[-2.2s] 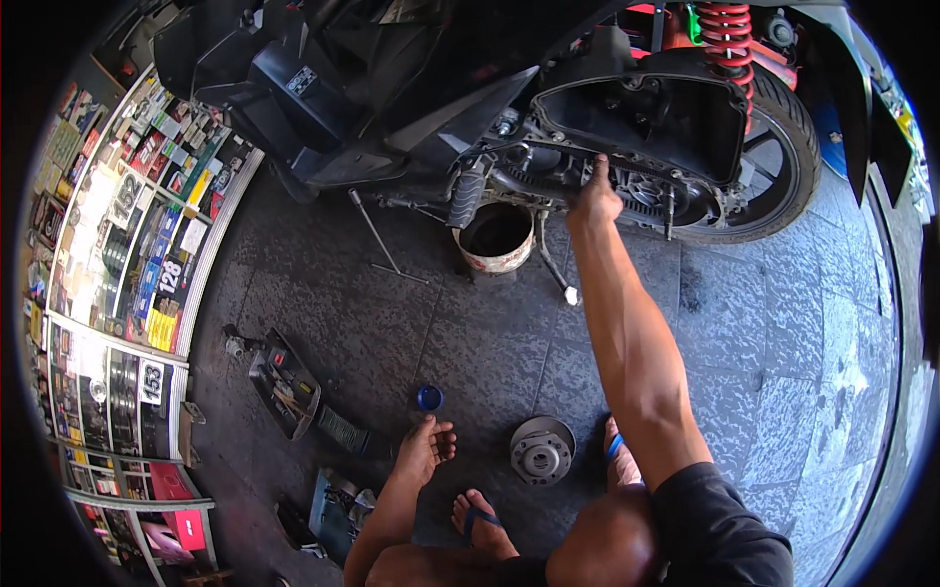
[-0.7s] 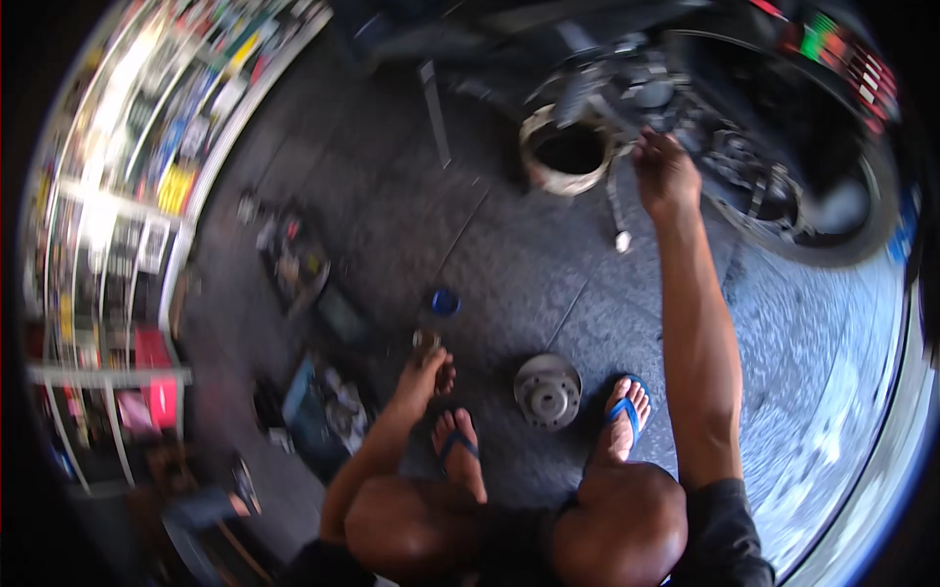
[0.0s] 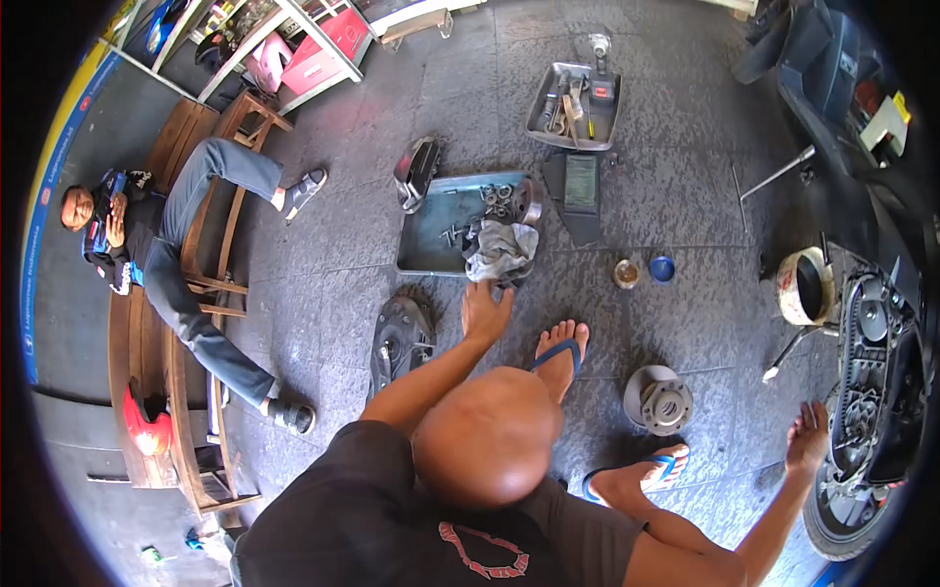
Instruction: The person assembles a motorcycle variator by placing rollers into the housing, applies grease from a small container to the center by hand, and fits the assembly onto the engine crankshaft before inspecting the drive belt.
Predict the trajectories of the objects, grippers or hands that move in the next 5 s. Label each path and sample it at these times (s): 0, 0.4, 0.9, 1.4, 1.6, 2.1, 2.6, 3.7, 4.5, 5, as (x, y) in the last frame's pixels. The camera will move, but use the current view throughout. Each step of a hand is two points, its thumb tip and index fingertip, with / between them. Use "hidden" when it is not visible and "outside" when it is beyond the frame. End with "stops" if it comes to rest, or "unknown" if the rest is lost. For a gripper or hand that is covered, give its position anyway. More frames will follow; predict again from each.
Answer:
grey cloth rag: (501, 249) (503, 242) (464, 265) (466, 249) (474, 247) (539, 290) (618, 346) (622, 291) (725, 205) (833, 128)
silver variator pulley face: hidden hidden (499, 254) (499, 254) (505, 252) (505, 248) (499, 233) (587, 255) (543, 292) (631, 293)
left hand: (513, 292)/(491, 279) (497, 261)/(488, 259) (456, 281)/(447, 281) (480, 254)/(465, 249) (521, 267)/(489, 242) (493, 238)/(479, 241) (551, 245)/(541, 235) (580, 246)/(613, 254) (511, 260)/(549, 271) (609, 256)/(637, 276)
right hand: (823, 405)/(815, 399) (813, 374)/(808, 372) (760, 376)/(757, 373) (751, 384)/(745, 378) (748, 391)/(745, 389) (736, 384)/(732, 381) (623, 287)/(629, 278) (588, 269)/(622, 243) (702, 169)/(725, 127) (798, 315)/(819, 262)

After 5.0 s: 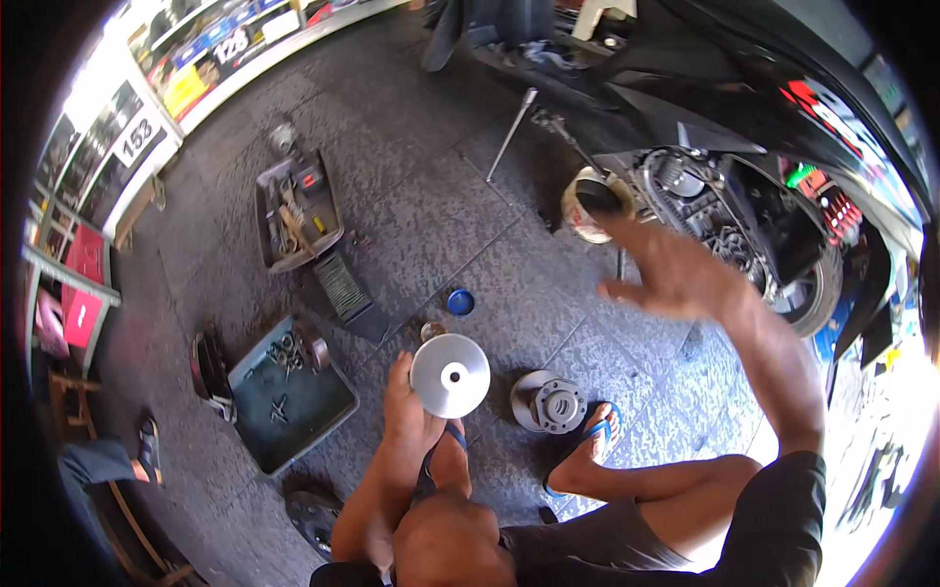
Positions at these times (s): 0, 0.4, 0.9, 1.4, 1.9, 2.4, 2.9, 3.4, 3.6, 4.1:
silver variator pulley face: (451, 376) (602, 283) (649, 191) (669, 189) stops
left hand: (410, 352)/(445, 348) (587, 250)/(594, 255) (652, 186)/(636, 177) (667, 170)/(644, 165) (668, 203)/(642, 165) (673, 181)/(643, 177) (678, 186)/(651, 181) (683, 184)/(663, 183) (682, 184)/(668, 181) (690, 189)/(669, 178)
right hand: (618, 282)/(607, 216) (770, 412)/(760, 394) (703, 437)/(694, 433) (698, 415)/(688, 408) (698, 401)/(686, 395) (697, 398)/(687, 393) unknown

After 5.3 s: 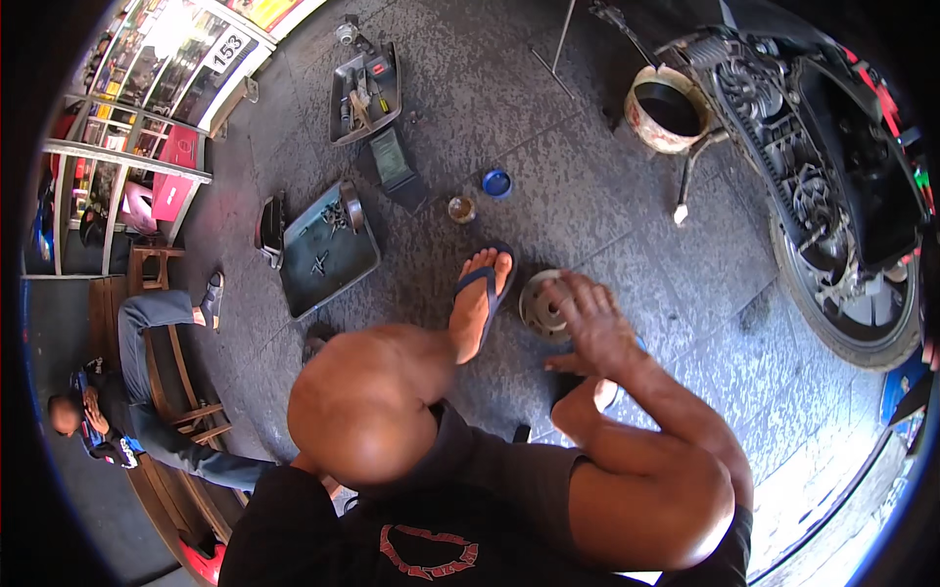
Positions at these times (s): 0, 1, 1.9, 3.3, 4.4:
rusty clutch bell with holes: (350, 207) (350, 207) (354, 199) (302, 308) (302, 308)
large thin ring nut: hidden (335, 207) (335, 207) hidden (487, 211)
left hand: (422, 419)/(422, 366) (442, 341)/(438, 344) (373, 186)/(356, 218) (353, 208)/(353, 208) (495, 219)/(501, 221)
right hand: (553, 351)/(555, 281) (599, 332)/(619, 263) (635, 317)/(637, 269) (638, 313)/(653, 267) (591, 271)/(606, 258)

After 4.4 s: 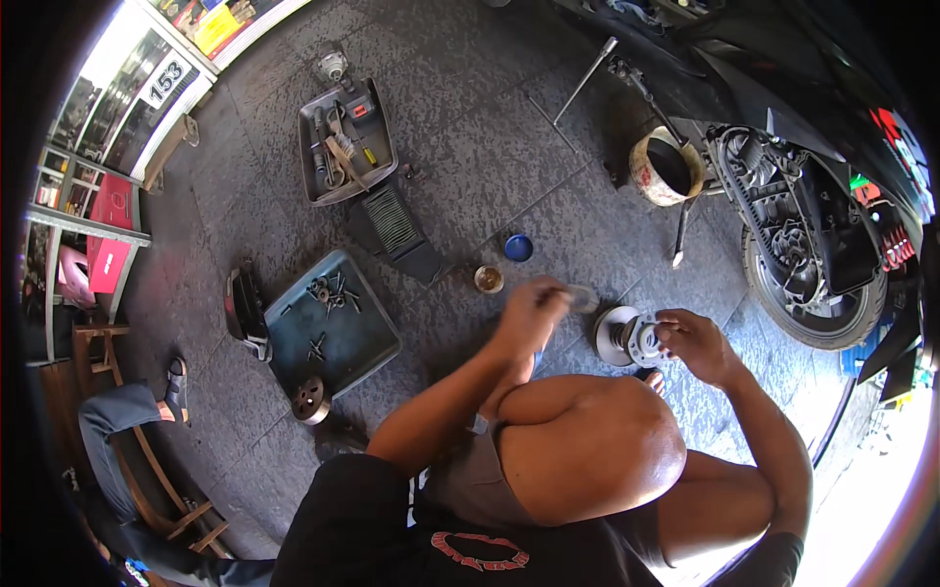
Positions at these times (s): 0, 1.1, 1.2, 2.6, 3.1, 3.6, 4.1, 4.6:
large thin ring nut: (579, 298) (617, 320) (613, 317) (630, 298) (637, 313) (659, 283) (662, 300) (639, 340)
left hand: (561, 296)/(561, 294) (585, 323)/(583, 326) (579, 319)/(578, 324) (601, 301)/(602, 306) (440, 326)/(443, 327) (336, 289)/(320, 301) (327, 297)/(326, 300) (317, 302)/(316, 303)
right hand: (664, 337)/(663, 320) (622, 336)/(619, 302) (616, 333)/(614, 298) (620, 312)/(623, 268) (655, 310)/(651, 276) (675, 283)/(671, 250) (677, 301)/(672, 267) (656, 355)/(656, 308)

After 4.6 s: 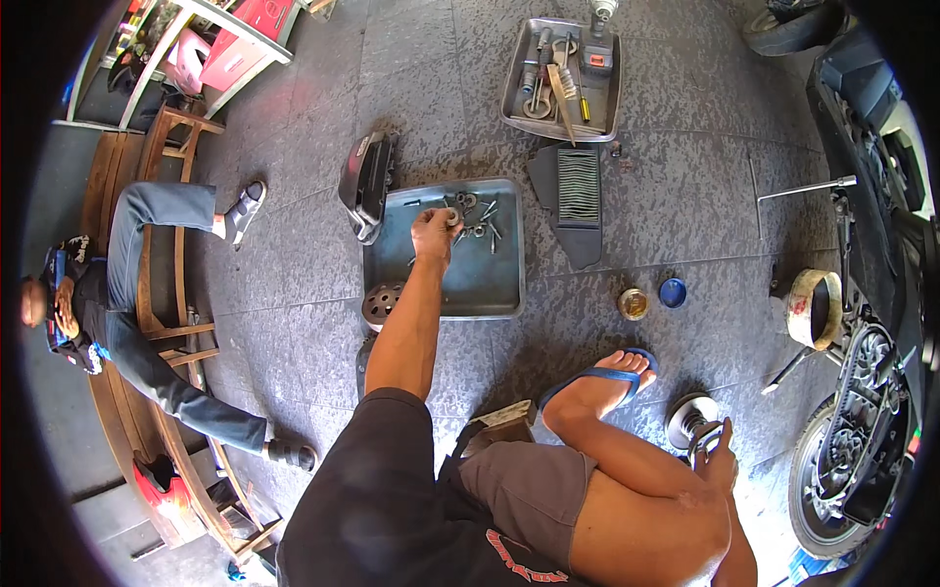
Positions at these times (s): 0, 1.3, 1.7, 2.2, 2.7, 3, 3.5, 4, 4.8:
small nuts and washers: (451, 217) (435, 228) (458, 231) (438, 233) (721, 310) (790, 347) hidden (854, 462) (853, 458)
small steel washer: hidden hidden hidden hidden hidden (779, 346) (843, 362) (856, 330) (863, 329)
left hand: (448, 209)/(446, 210) (444, 224)/(441, 227) (467, 232)/(455, 227) (440, 222)/(441, 227) (714, 260)/(713, 282) (801, 298)/(789, 321) unknown
right hand: (705, 457)/(733, 419) (768, 470)/(793, 446) (765, 467)/(791, 440) (761, 462)/(784, 438) (738, 362)/(748, 345) (773, 356)/(775, 347) (848, 361)/(842, 364) (859, 332)/(855, 330) (864, 339)/(861, 330)

